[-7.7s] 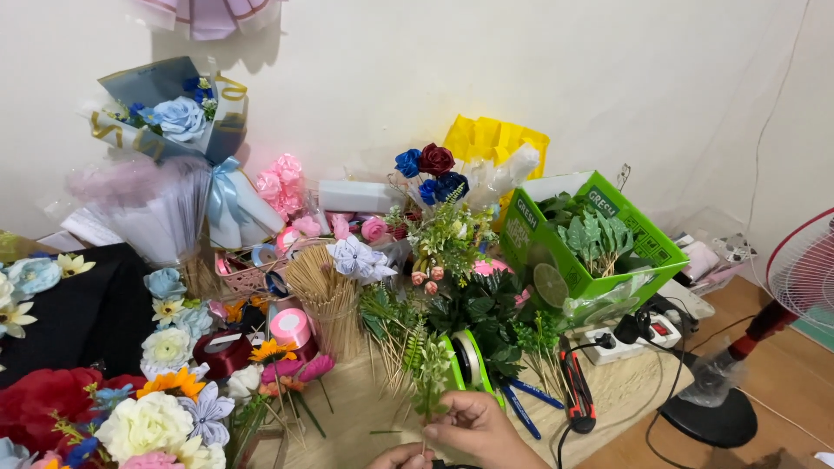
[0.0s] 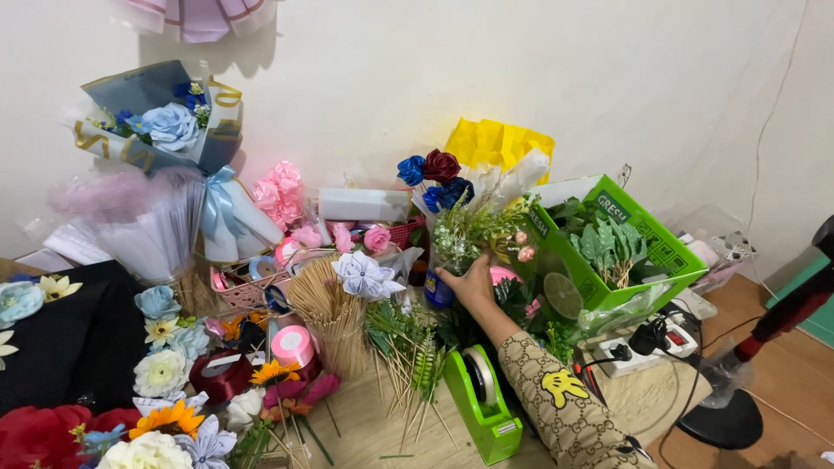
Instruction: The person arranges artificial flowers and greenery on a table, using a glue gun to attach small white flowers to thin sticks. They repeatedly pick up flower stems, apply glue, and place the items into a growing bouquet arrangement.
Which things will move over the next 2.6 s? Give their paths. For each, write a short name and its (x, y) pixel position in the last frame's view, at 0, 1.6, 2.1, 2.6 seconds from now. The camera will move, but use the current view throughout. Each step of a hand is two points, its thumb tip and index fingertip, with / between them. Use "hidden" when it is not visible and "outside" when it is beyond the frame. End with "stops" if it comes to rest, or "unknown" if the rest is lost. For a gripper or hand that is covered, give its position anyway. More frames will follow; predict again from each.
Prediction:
right hand: (436, 271)/(481, 255) (465, 264)/(464, 270) (468, 281)/(470, 290) (429, 467)/(440, 466)

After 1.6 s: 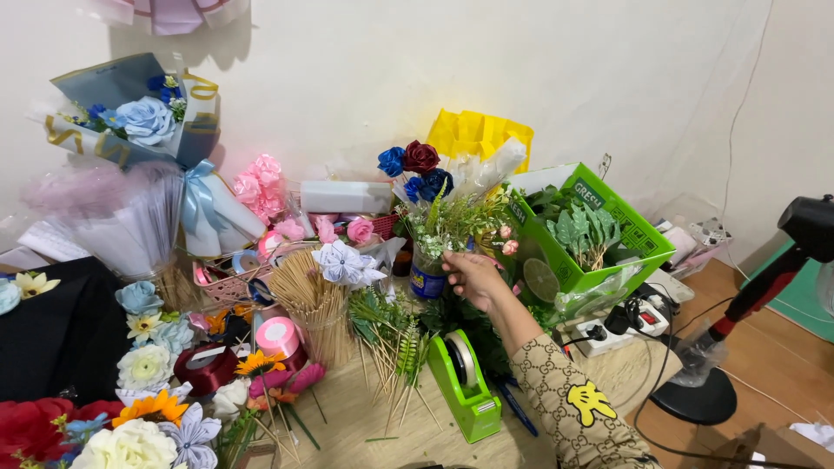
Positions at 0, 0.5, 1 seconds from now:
right hand: (445, 253)/(443, 259) (447, 270)/(450, 278) (408, 449)/(418, 448)

